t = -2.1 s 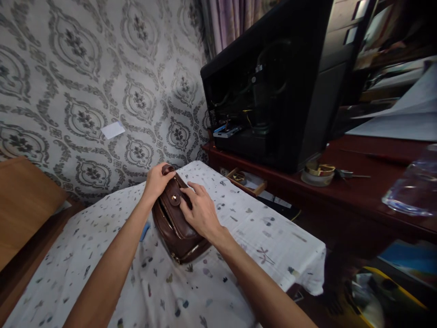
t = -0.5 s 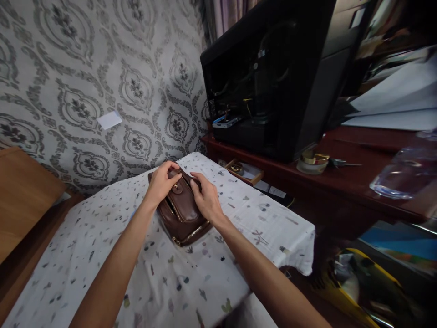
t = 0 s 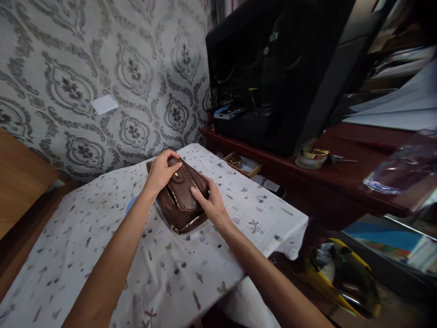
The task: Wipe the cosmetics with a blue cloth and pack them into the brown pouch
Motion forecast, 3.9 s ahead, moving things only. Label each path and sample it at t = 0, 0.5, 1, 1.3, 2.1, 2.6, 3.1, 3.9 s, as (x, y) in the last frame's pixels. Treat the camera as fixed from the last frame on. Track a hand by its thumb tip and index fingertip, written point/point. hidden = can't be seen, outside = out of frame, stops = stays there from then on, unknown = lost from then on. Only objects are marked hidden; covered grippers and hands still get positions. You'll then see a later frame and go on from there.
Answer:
left hand: (180, 163)/(179, 159) (179, 158)/(179, 159) (182, 154)/(178, 162) (182, 160)/(180, 161) (172, 164)/(177, 162) (171, 164)/(176, 161) (173, 165)/(176, 162) (154, 161)/(153, 170)
right hand: (192, 186)/(198, 174) (191, 189)/(199, 172) (184, 194)/(188, 178) (185, 193)/(187, 175) (172, 183)/(181, 166) (175, 182)/(174, 171) (177, 180)/(179, 166) (171, 189)/(175, 171)

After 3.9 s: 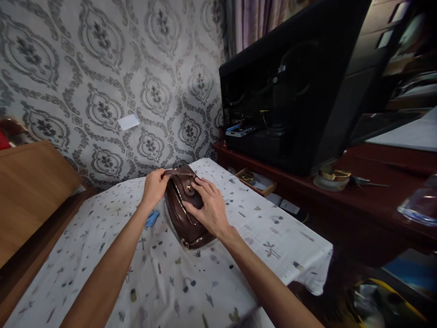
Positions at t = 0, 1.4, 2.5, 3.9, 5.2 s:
left hand: (169, 174)/(168, 182) (191, 184)/(193, 174) (196, 169)/(188, 181) (173, 183)/(171, 190) (198, 208)/(185, 186)
right hand: (183, 202)/(188, 185) (207, 194)/(204, 184) (198, 198)/(202, 184) (188, 209)/(198, 187) (211, 190)/(204, 190)

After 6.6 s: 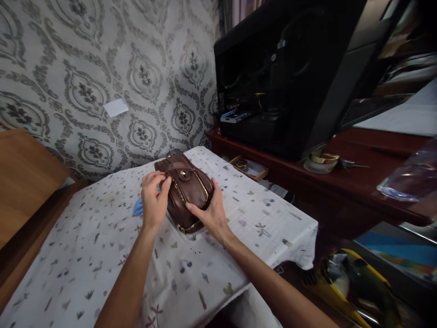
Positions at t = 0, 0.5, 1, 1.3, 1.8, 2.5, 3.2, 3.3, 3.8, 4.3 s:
brown leather pouch: (184, 190) (184, 191) (189, 193) (190, 194) (192, 194) (186, 191) (186, 192) (189, 193) (192, 192) (193, 193)
left hand: (169, 178)/(170, 182) (174, 181)/(173, 188) (190, 177)/(190, 166) (196, 165)/(194, 169) (198, 169)/(196, 173) (177, 180)/(171, 188) (180, 188)/(177, 194) (184, 187)/(187, 182) (197, 167)/(195, 175) (203, 173)/(200, 181)
right hand: (186, 203)/(211, 178) (187, 202)/(211, 178) (201, 196)/(211, 178) (199, 197)/(210, 179) (197, 197)/(210, 178) (188, 202)/(211, 178) (193, 199)/(210, 178) (200, 194)/(209, 178) stops

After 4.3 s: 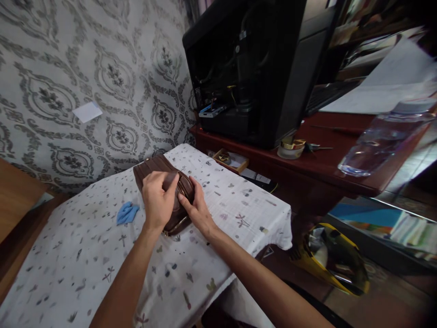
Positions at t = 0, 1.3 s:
left hand: (176, 174)/(175, 182) (156, 196)/(152, 191)
right hand: (178, 194)/(188, 176) (164, 204)/(188, 175)

